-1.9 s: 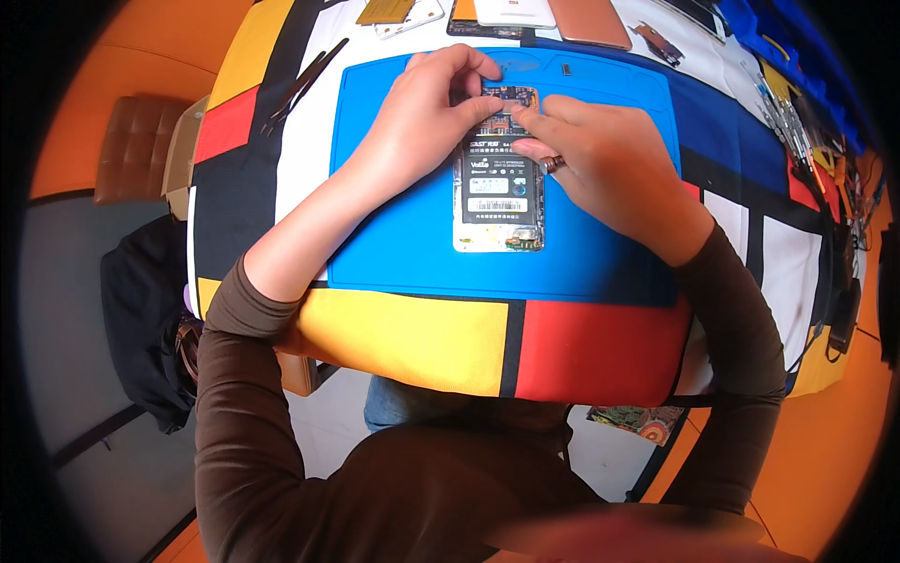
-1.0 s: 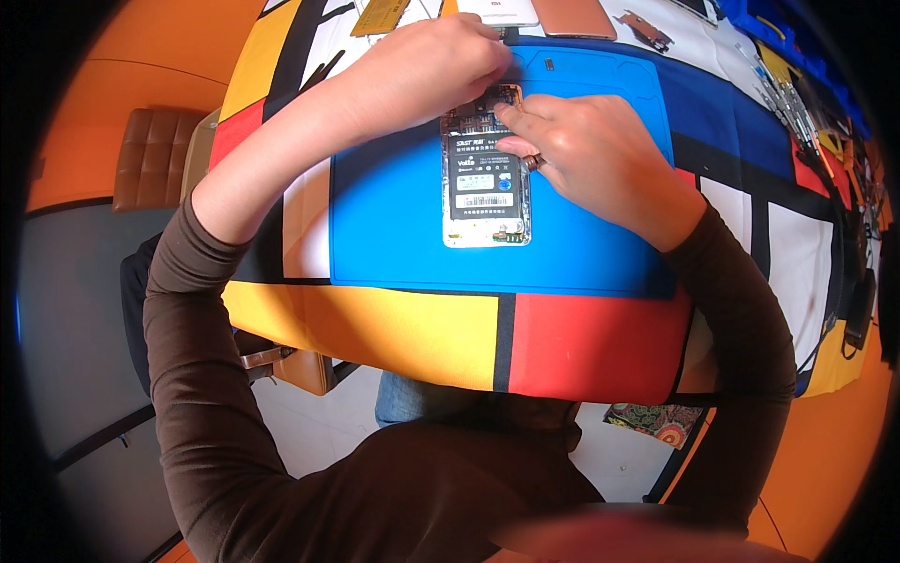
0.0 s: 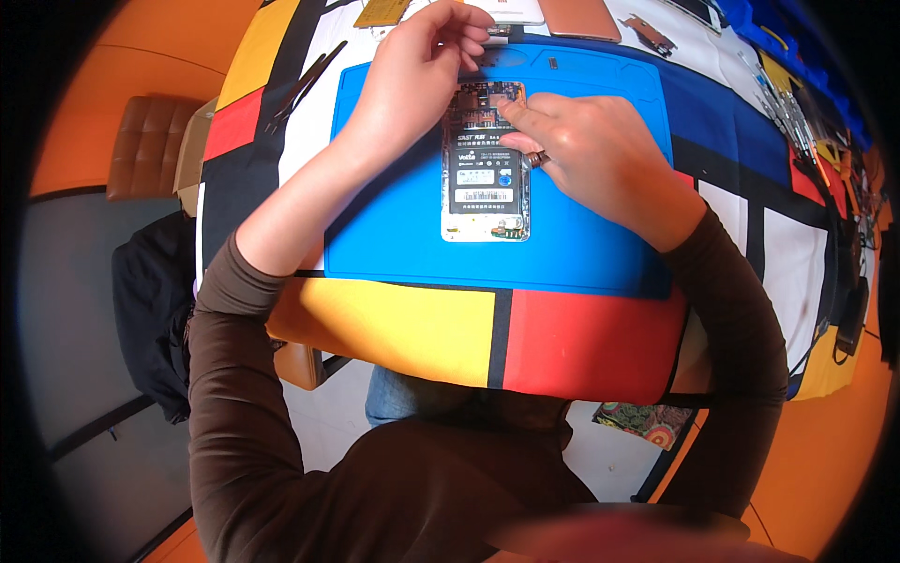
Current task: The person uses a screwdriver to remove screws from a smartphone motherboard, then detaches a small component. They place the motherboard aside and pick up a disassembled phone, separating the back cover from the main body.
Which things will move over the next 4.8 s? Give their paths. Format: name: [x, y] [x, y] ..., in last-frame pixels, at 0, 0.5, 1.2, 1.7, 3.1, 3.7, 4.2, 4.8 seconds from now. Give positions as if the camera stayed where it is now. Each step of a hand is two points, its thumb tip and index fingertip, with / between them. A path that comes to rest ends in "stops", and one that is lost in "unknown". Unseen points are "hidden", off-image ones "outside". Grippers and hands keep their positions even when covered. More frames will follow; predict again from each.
metal precision screwdriver: [536, 159] [555, 162] [582, 37] [547, 49] [543, 46] [538, 49] stops
left hand: [457, 53]/[488, 40] [505, 80]/[524, 47] [504, 88]/[512, 64] [501, 90]/[509, 67] [503, 91]/[505, 81] stops
right hand: [512, 145]/[511, 110] [527, 146]/[515, 119] outside/[578, 25] [533, 21]/[561, 46] [545, 21]/[550, 20] [534, 16]/[519, 4] [537, 23]/[527, 16] [539, 25]/[529, 18]

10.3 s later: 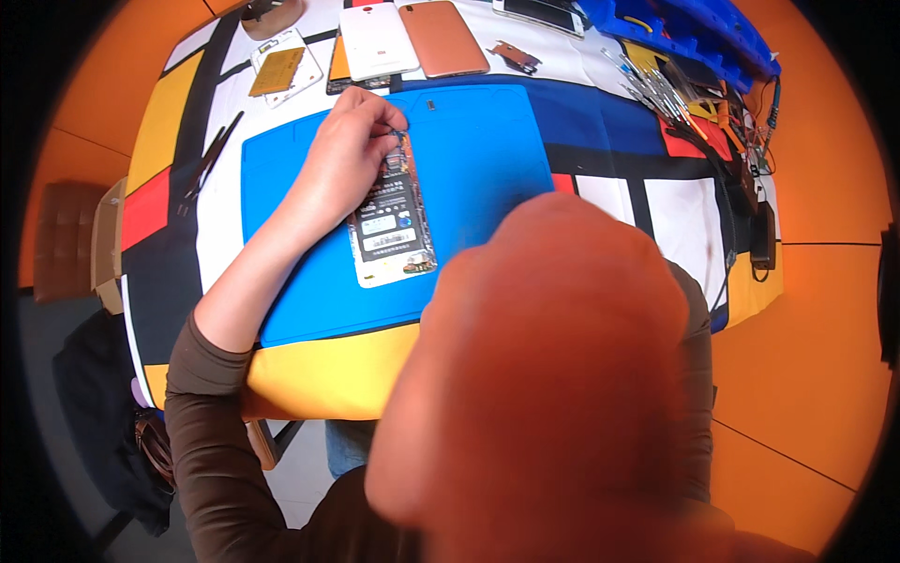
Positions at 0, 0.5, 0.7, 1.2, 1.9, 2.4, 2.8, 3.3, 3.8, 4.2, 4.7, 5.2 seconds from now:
metal precision screwdriver: [629, 348] [513, 502] [490, 503] [506, 508] hidden hidden hidden hidden hidden hidden hidden hidden
left hand: [391, 139]/[397, 126] [383, 139]/[392, 127] [384, 139]/[391, 127] [383, 140]/[390, 127] [390, 134]/[391, 124] [393, 134]/[395, 126] [390, 135]/[393, 127] [396, 124]/[390, 118] [399, 134]/[384, 125] [373, 80]/[352, 78] [354, 105]/[347, 103] [332, 92]/[338, 70]
right hand: [593, 443]/[551, 498] [641, 455]/[595, 496] [615, 463]/[567, 501] [509, 461]/[452, 481] [417, 243]/[402, 185] [400, 227]/[399, 169] [395, 223]/[397, 165] stops

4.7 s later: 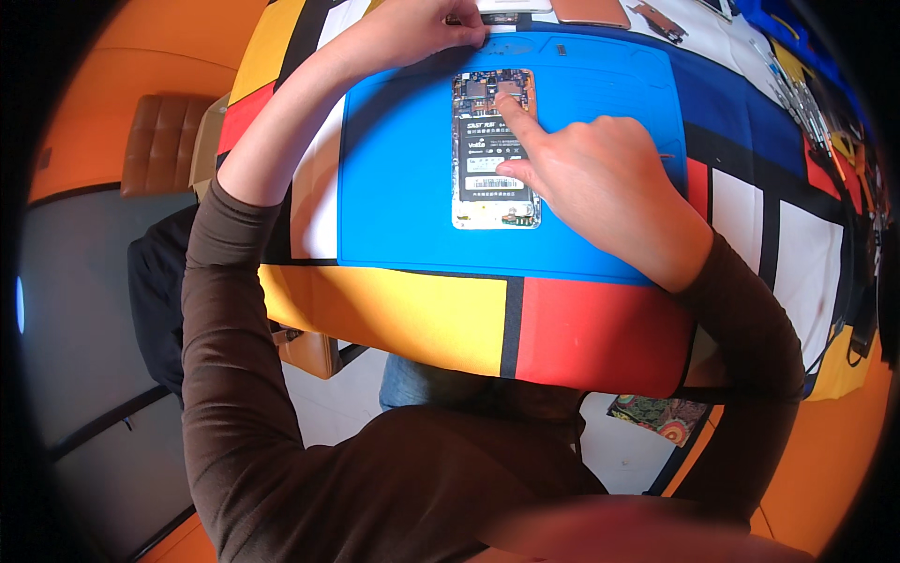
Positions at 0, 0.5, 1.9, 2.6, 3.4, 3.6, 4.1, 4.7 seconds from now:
left hand: [476, 38]/[469, 35] [449, 20]/outside [416, 48]/[422, 26] [417, 49]/[427, 29] [433, 25]/[443, 5] [463, 19]/[472, 6] [499, 36]/[514, 36] [519, 53]/[525, 64]
right hand: [509, 173]/[518, 104] [512, 172]/[515, 104] [526, 172]/[506, 102] [530, 173]/[506, 100] [529, 167]/[508, 100] [521, 167]/[504, 100] [523, 165]/[507, 101] [614, 9]/[593, 32]

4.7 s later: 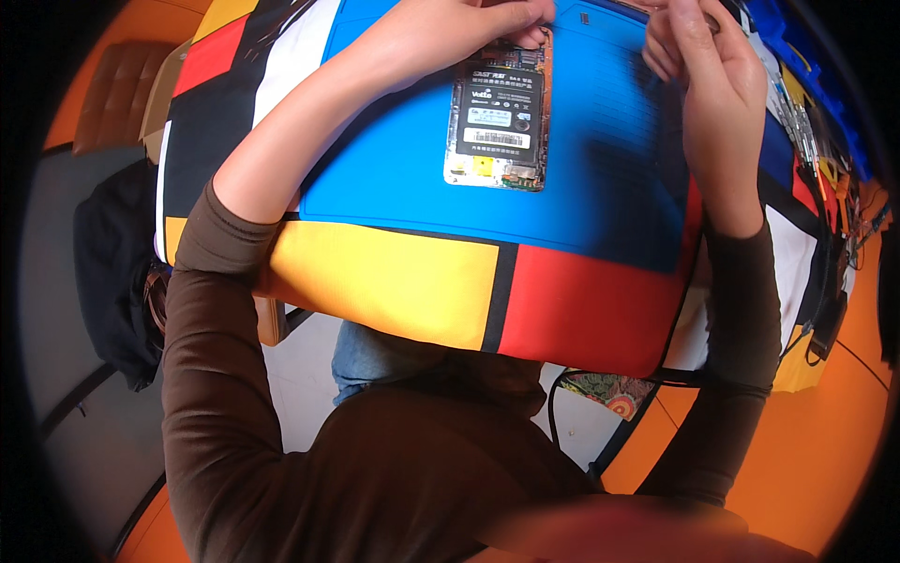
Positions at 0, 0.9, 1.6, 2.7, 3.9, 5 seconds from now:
metal precision screwdriver: [650, 4] [610, 47] [602, 50] [550, 63] [569, 50] [576, 48]
left hand: [542, 12]/[545, 25] [540, 61]/[539, 60] [531, 79]/[544, 76] [530, 64]/[543, 51] [534, 65]/[535, 62] [530, 64]/[544, 76]
right hand: outside/[636, 12] [609, 17]/[619, 46] [600, 26]/[611, 50] [522, 13]/[522, 16] outside outside

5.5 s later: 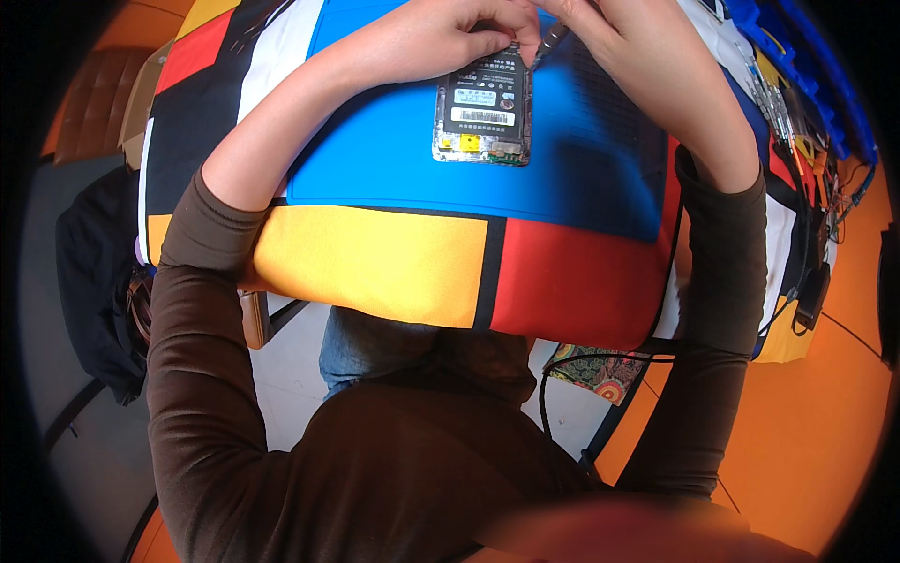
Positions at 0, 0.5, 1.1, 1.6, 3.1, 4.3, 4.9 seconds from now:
left hand: [509, 48]/[527, 59] [509, 48]/[532, 59] [508, 49]/[525, 60] [520, 61]/[520, 62] [527, 50]/[523, 59] stops
right hand: outside outside/[545, 5] [554, 7]/[538, 6] [560, 17]/[541, 11] [579, 3]/[581, 7] [546, 9]/[544, 8] [540, 8]/[537, 14]

